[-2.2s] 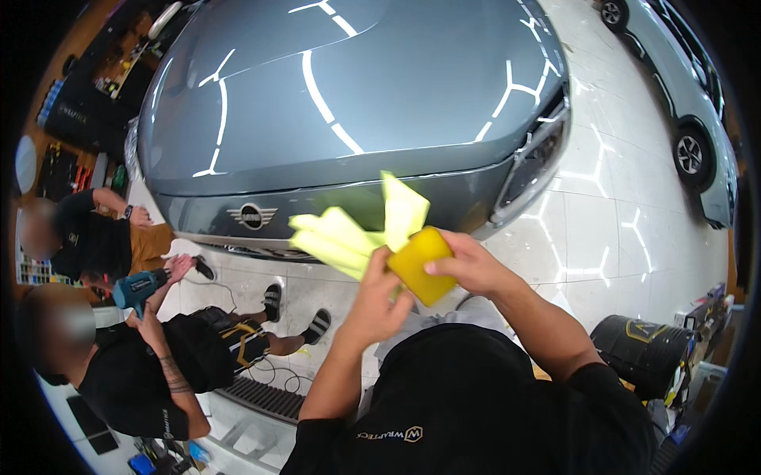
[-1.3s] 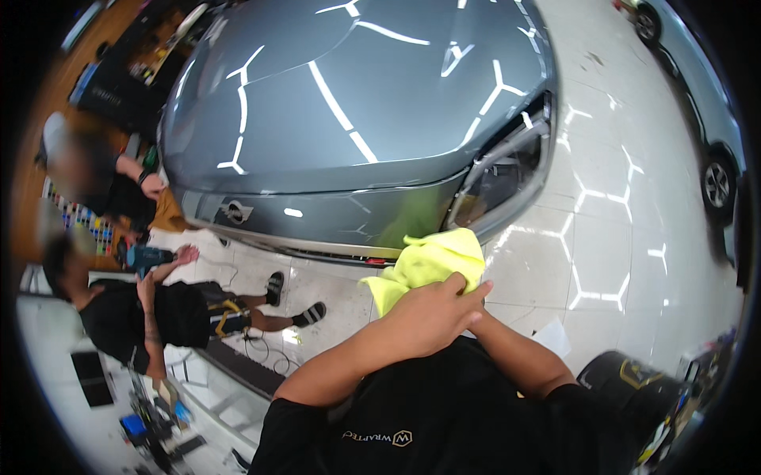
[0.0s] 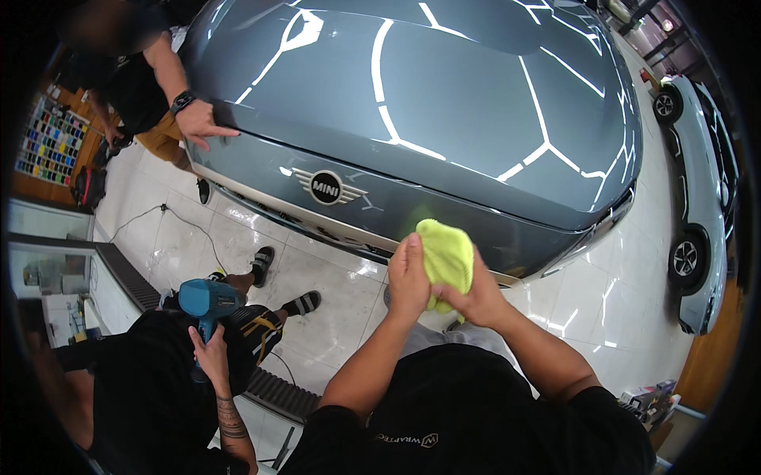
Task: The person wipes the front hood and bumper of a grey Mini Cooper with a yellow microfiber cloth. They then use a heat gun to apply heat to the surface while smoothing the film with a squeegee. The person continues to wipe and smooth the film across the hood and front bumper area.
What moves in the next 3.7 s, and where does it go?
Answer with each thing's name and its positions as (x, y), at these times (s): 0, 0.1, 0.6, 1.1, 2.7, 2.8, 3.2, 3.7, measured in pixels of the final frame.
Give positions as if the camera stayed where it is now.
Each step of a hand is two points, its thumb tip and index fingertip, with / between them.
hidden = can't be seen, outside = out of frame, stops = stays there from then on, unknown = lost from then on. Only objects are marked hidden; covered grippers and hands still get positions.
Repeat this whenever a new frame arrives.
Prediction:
yellow microfiber cloth: (446, 259) (447, 250) (450, 266) (472, 274) (464, 224) (465, 225) (477, 231) (489, 250)
left hand: (413, 233)/(428, 249) (416, 227)/(418, 238) (427, 219)/(426, 223) (461, 210)/(460, 215) (435, 229)/(430, 220) (436, 229)/(431, 221) (443, 227)/(437, 218) (448, 218)/(442, 201)
right hand: (442, 277)/(450, 240) (450, 258)/(454, 228) (465, 265)/(459, 239) (492, 272)/(474, 263) (438, 196)/(418, 170) (440, 196)/(419, 171) (464, 206)/(443, 181) (501, 229)/(485, 207)

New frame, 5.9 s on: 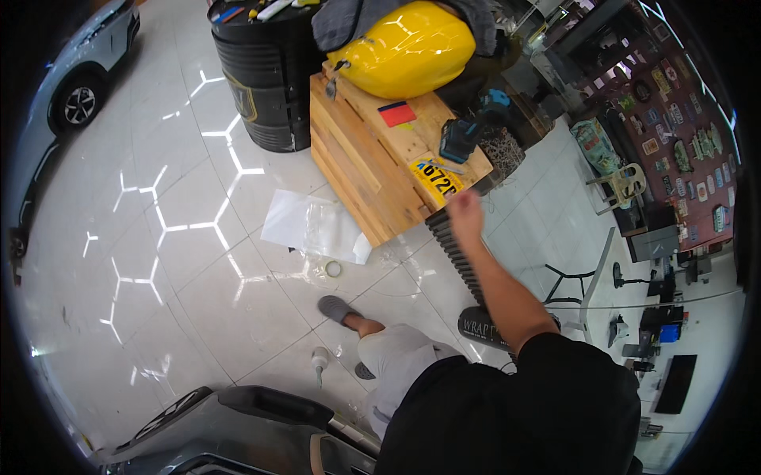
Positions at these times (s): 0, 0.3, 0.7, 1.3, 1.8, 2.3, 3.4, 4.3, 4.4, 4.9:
black and blue cordless heat gun: (473, 126) (468, 131) (226, 368) hidden hidden hidden hidden hidden hidden hidden
right hand: (446, 196)/(453, 197) (464, 110)/(460, 106) (233, 363)/(223, 354) unknown

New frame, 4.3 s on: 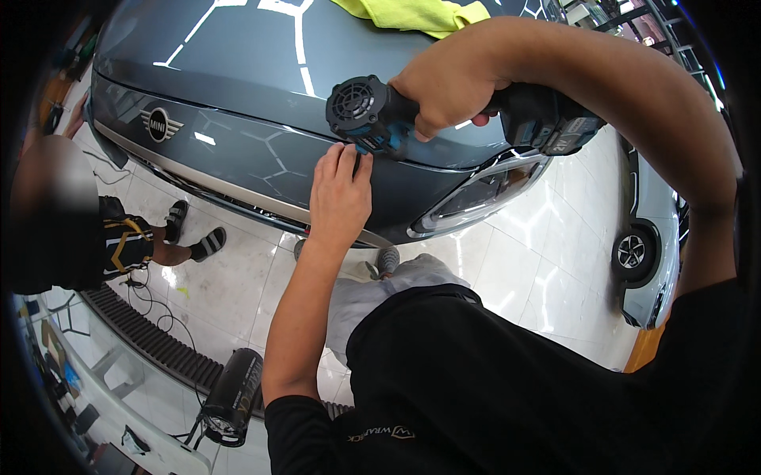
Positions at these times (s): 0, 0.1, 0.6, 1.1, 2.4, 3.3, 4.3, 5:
black and blue cordless heat gun: (458, 115) (473, 120) (514, 146) (423, 111) (436, 120) (574, 167) outside hidden
left hand: (364, 175)/(366, 154) (373, 178)/(375, 157) (414, 189)/(416, 168) (378, 180)/(379, 159) (323, 157)/(322, 142) (421, 193)/(428, 172) (431, 322)/(438, 314) (458, 42)/(453, 26)
right hand: (428, 131)/(420, 113) (448, 136)/(439, 116) (500, 159)/(487, 135) (413, 130)/(405, 106) (421, 130)/(416, 109) (562, 172)/(561, 138) outside (465, 458)/(467, 461)

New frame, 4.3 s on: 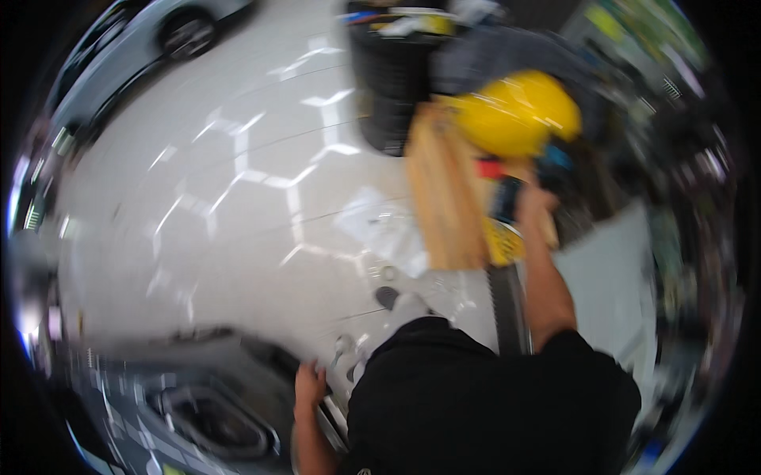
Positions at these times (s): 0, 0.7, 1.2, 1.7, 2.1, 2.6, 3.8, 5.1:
yellow microfiber cloth: hidden outside (175, 464) outside outside outside (349, 472) outside
yellow squeegee: hidden hidden hidden hidden outside outside (277, 441) (291, 453)
left hand: (318, 369)/(311, 360) (176, 471)/(172, 474) (161, 462)/(159, 458) outside outside outside outside outside
right hand: (527, 169)/(534, 167) (495, 180)/(500, 171) (188, 407)/(186, 401) outside outside outside (267, 435)/(265, 438) (280, 450)/(280, 447)

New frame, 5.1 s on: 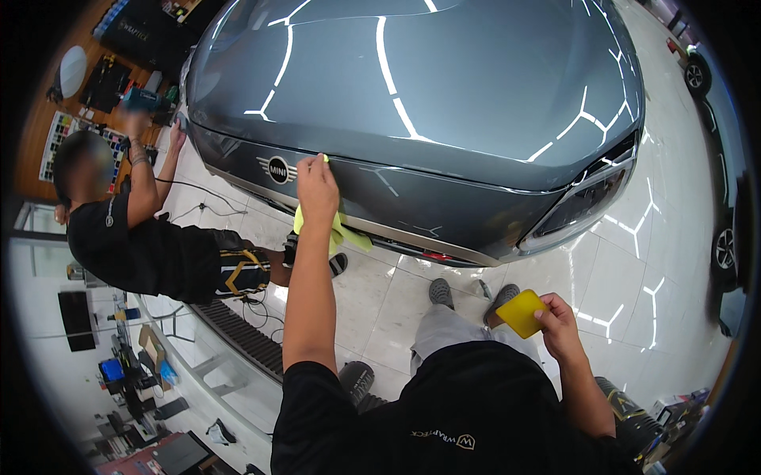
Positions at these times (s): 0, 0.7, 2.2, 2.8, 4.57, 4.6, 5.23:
yellow microfiber cloth: (333, 223) (323, 213) (377, 228) (423, 239) (409, 343) (404, 343) (425, 333)
yellow squeegee: (522, 313) (514, 304) (545, 294) (569, 294) (553, 304) (547, 308) (513, 366)
left hand: (323, 163)/(320, 157) (313, 154)/(310, 150) (370, 166)/(368, 165) (425, 179)/(423, 177) (395, 329)/(387, 324) (390, 331)/(382, 327) (400, 334)/(393, 333)
right hand: (538, 311)/(535, 306) (530, 304)/(527, 298) (560, 292)/(556, 289) (583, 292)/(579, 288) (565, 298)/(562, 289) (559, 303)/(556, 294) (505, 331)/(498, 337)

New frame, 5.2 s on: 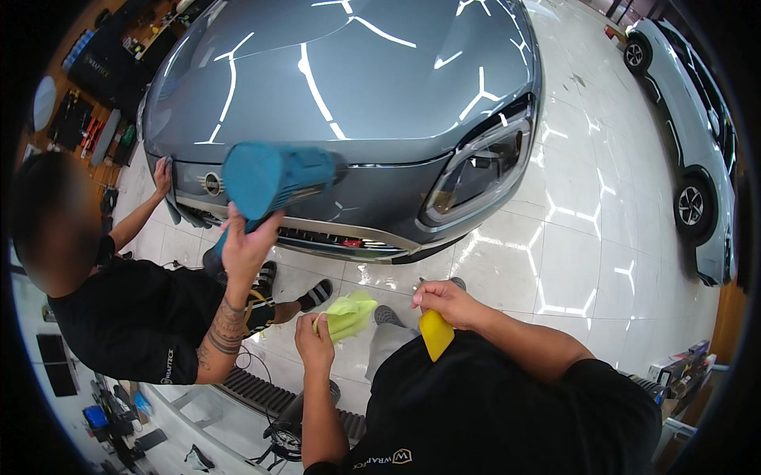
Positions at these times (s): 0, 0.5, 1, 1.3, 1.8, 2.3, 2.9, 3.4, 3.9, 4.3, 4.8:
yellow microfiber cloth: (348, 316) (379, 322) (344, 305) (298, 249) (254, 206) (264, 218) (262, 224) (260, 225) (267, 220) (278, 220) (276, 213)
yellow squeegee: (435, 334) (490, 288) (458, 238) (472, 270) (463, 309) (480, 310) (490, 308) (481, 306) (482, 305) (484, 302) (491, 301)
left hand: (324, 318)/(319, 319) (354, 324)/(351, 327) (312, 299)/(318, 297) (269, 242)/(271, 239) (283, 244)/(294, 230) (273, 193)/(256, 187) (234, 172)/(232, 168) (239, 173)/(239, 170) (256, 172)/(257, 170) (276, 174)/(277, 171) (307, 176)/(307, 172)
right hand: (416, 298)/(413, 307) (471, 259)/(467, 265) (441, 206)/(436, 186) (456, 239)/(453, 228) (448, 279)/(447, 270) (465, 282)/(465, 273) (475, 279)/(475, 269) (467, 278)/(465, 267) (467, 276)/(463, 265) (469, 272)/(465, 262) (476, 272)/(472, 261)

